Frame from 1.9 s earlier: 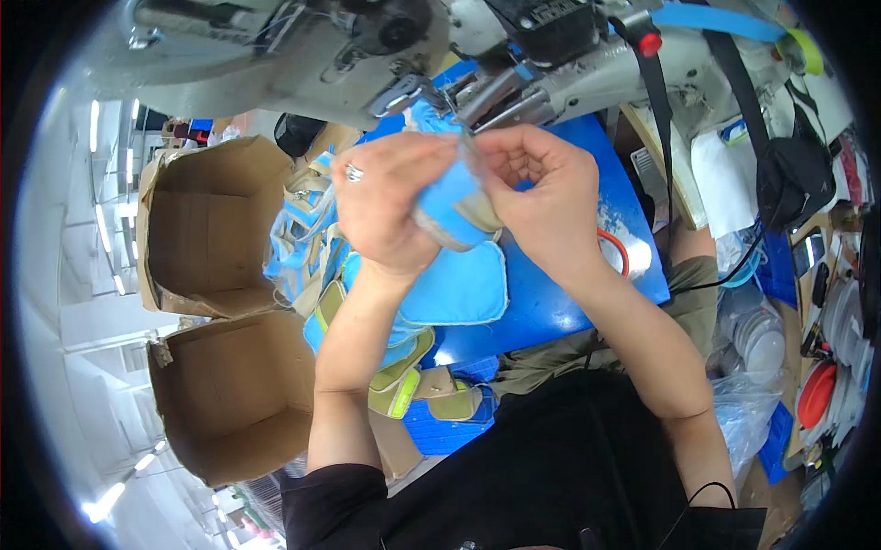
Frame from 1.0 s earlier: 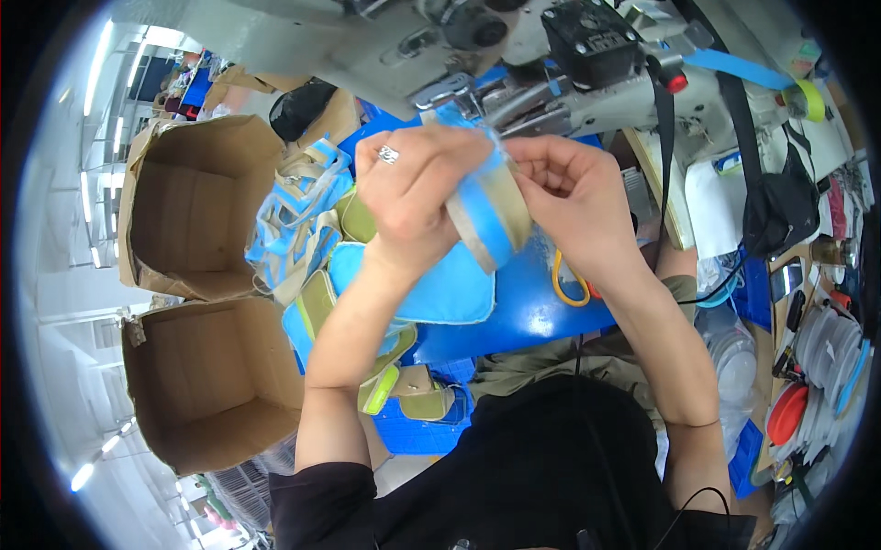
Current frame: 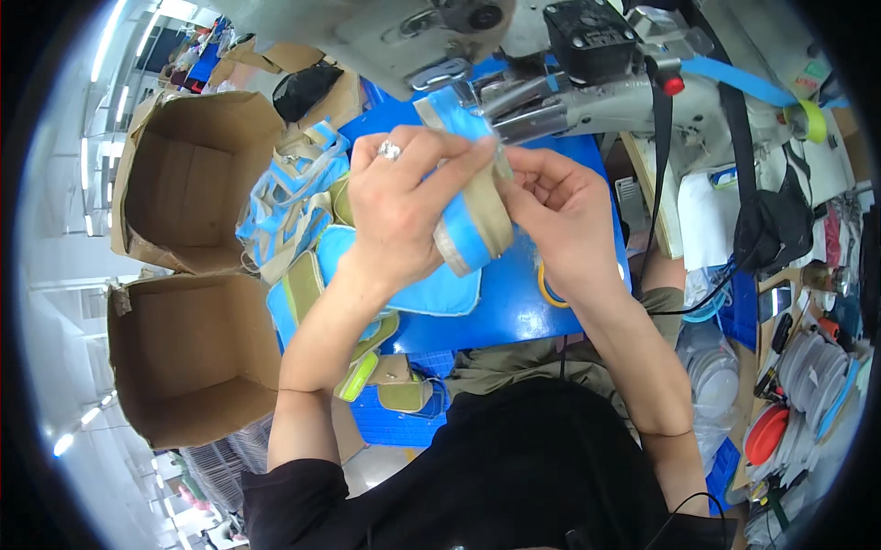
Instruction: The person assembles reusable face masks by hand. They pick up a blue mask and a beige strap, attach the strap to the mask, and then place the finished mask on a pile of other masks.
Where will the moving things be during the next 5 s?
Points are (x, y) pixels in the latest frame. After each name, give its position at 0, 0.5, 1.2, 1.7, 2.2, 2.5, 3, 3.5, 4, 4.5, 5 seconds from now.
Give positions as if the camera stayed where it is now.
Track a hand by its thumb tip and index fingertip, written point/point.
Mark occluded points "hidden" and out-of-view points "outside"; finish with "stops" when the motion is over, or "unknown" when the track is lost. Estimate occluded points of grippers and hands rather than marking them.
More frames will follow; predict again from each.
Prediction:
blue and beige fabric pouch: (471, 199) (450, 176) (434, 178) (460, 185) (472, 179) (459, 164) (458, 168) (460, 169) (454, 162) (469, 190) (478, 187)
left hand: (481, 198)/(490, 145) (469, 161)/(461, 127) (450, 147)/(461, 124) (470, 181)/(471, 147) (471, 171)/(471, 143) (411, 161)/(414, 135) (458, 136)/(464, 126) (482, 140)/(476, 126) (471, 142)/(456, 109) (491, 137)/(468, 100) (500, 147)/(480, 118)
right hand: (492, 181)/(487, 154) (491, 164)/(485, 144) (482, 165)/(480, 150) (487, 158)/(484, 150) (493, 149)/(487, 138) (481, 165)/(485, 139) (480, 165)/(490, 145) (487, 160)/(492, 144) (487, 166)/(494, 150) (491, 165)/(494, 146) (505, 184)/(501, 154)

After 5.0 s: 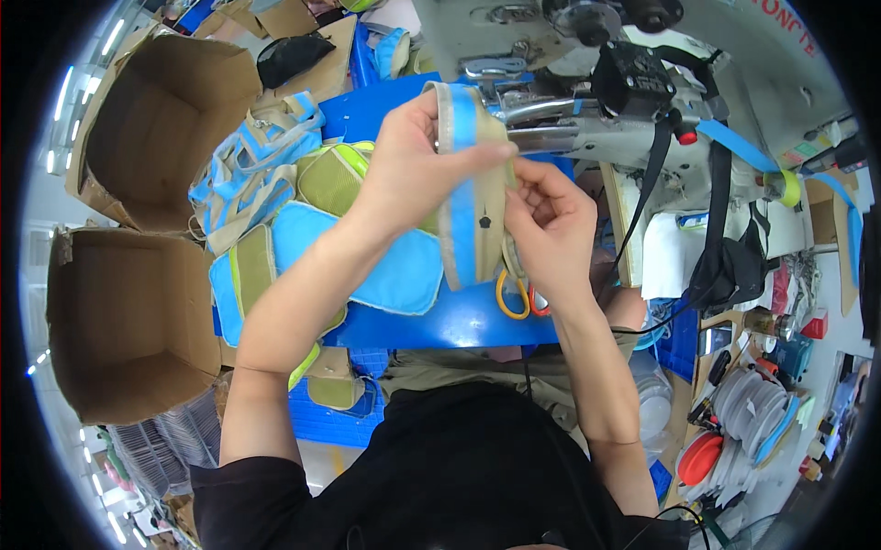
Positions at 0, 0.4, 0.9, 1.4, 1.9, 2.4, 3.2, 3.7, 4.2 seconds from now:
blue and beige fabric pouch: (472, 190) (471, 193) (474, 186) (478, 213) (468, 189) (472, 179) (464, 153) (466, 140) (456, 139)
left hand: (505, 155)/(491, 122) (512, 160)/(493, 126) (518, 134)/(492, 113) (473, 192)/(474, 176) (486, 201)/(488, 212) (512, 188)/(506, 185) (503, 153)/(493, 138) (515, 132)/(500, 125) (458, 120)/(467, 121)
right hand: (499, 192)/(501, 162) (508, 213)/(504, 182) (516, 225)/(510, 198) (525, 227)/(514, 208) (513, 233)/(510, 216) (514, 242)/(511, 224) (503, 184)/(500, 170) (497, 165)/(499, 156) (486, 174)/(503, 154)

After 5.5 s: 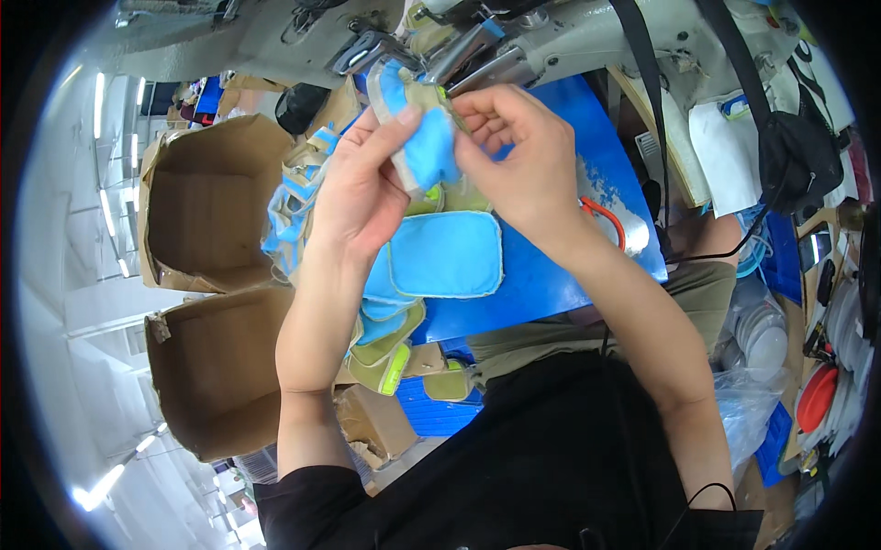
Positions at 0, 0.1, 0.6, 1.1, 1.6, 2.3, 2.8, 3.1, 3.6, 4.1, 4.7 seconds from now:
blue and beige fabric pouch: (416, 126) (417, 127) (425, 120) (432, 132) (432, 139) (437, 130) (434, 145) (434, 137) (425, 126) (422, 142) (427, 128)
left hand: (401, 110)/(417, 96) (414, 114)/(422, 98) (441, 126)/(432, 96) (415, 116)/(429, 102) (440, 122)/(451, 117) (435, 112)/(449, 109) (420, 122)/(440, 115) (452, 135)/(449, 119) (433, 113)/(427, 95) (408, 119)/(414, 102) (452, 120)/(434, 102)
right hand: (453, 137)/(458, 110) (455, 137)/(459, 112) (464, 143)/(461, 114) (465, 139)/(462, 116) (471, 147)/(461, 124) (474, 138)/(460, 112) (480, 162)/(472, 132) (484, 162)/(475, 138) (465, 128)/(467, 101) (463, 129)/(458, 110) (474, 130)/(464, 110)

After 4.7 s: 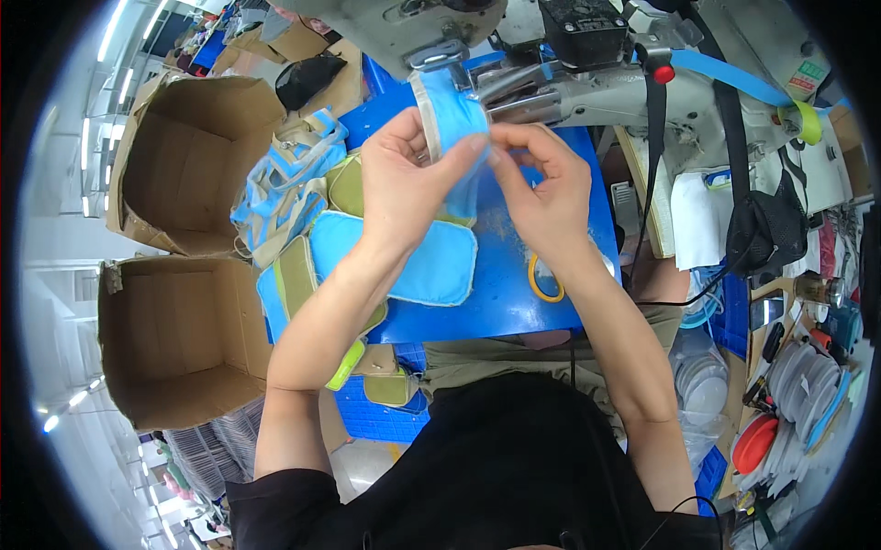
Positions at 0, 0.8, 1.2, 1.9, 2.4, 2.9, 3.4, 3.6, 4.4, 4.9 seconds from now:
blue and beige fabric pouch: (453, 137) (454, 159) (459, 154) (475, 170) (474, 166) (469, 173) (461, 171) (453, 154) (456, 107) (441, 154)
left hand: (480, 136)/(465, 115) (446, 116)/(451, 102) (445, 115)/(453, 107) (480, 130)/(470, 109) (488, 155)/(486, 139) (475, 184)/(473, 191) (440, 75)/(450, 75) (434, 56)/(443, 55) (448, 78)/(468, 94) (415, 173)/(431, 164)
right hand: (494, 151)/(490, 130) (469, 163)/(480, 143) (474, 167)/(479, 141) (512, 166)/(512, 140) (561, 130)/(560, 134) (481, 142)/(475, 133) (496, 145)/(482, 136) (496, 132)/(483, 124) unknown

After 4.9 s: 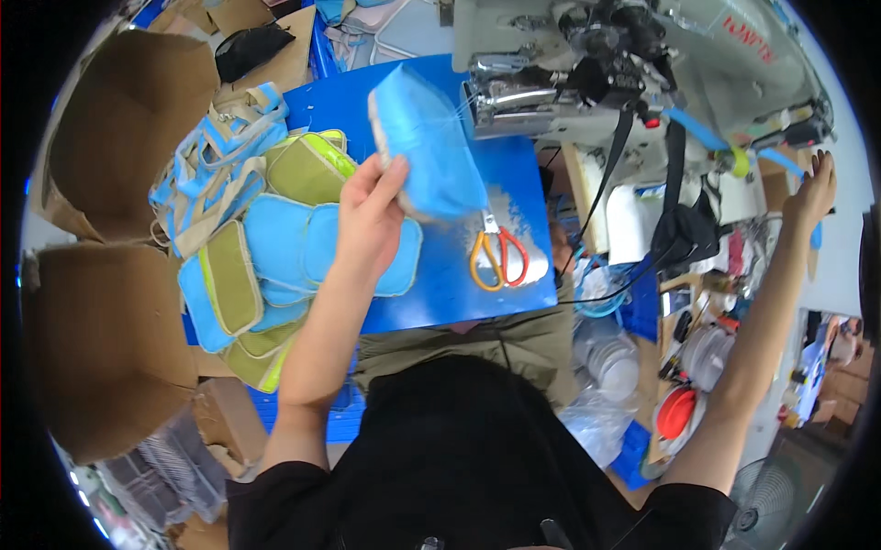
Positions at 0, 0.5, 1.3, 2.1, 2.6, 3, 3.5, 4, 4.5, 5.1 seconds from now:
blue and beige fabric pouch: (424, 144) (411, 223) (402, 222) (467, 245) (461, 274) (465, 352) (472, 350) (464, 345) (475, 339) (495, 310)
scissors with red and yellow handles: (494, 239) (494, 238) (474, 233) (491, 236) (499, 237) stops
left hand: (396, 160)/(409, 153) (329, 204)/(365, 192) (330, 208)/(364, 196) (417, 226)/(417, 190) (418, 256)/(430, 223) (431, 344)/(451, 333) (408, 333)/(446, 337) (459, 369)/(463, 352) (455, 311)/(472, 331) (462, 294)/(467, 273)
right hand: (826, 158)/(819, 148) (501, 269)/(514, 230) (464, 260)/(483, 221) (525, 270)/(516, 216) (502, 285)/(503, 265) (490, 320)/(512, 330) (500, 314)/(521, 333) (491, 316)/(509, 330) (515, 299)/(527, 320) (548, 279)/(543, 309)

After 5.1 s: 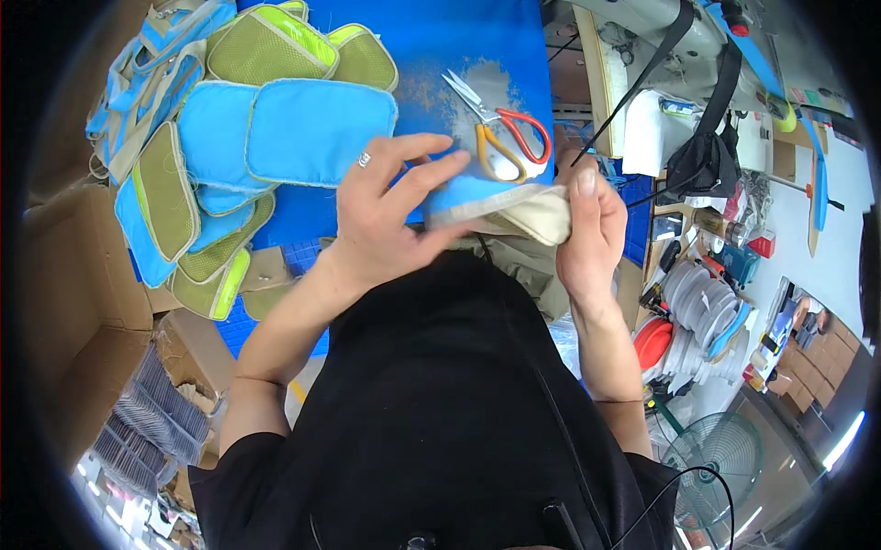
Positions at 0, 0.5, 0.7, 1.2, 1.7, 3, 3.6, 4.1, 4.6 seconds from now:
blue and beige fabric pouch: (498, 209) (507, 242) (510, 239) (502, 233) (525, 209) (525, 223) (498, 192) outside hidden
left hand: (452, 185)/(463, 155) (446, 220)/(488, 223) (459, 225)/(492, 235) (458, 194)/(484, 235) (504, 176)/(497, 155) (458, 159)/(508, 166) (397, 166)/(418, 142) (340, 6)/outside (288, 57)/(280, 37)
right hand: (574, 175)/(559, 214) (602, 160)/(586, 204) (610, 162)/(589, 206) (587, 167)/(566, 198) (569, 189)/(561, 160) (601, 161)/(588, 165) (577, 174)/(597, 193) (571, 171)/(582, 144) (748, 448)/(793, 139)

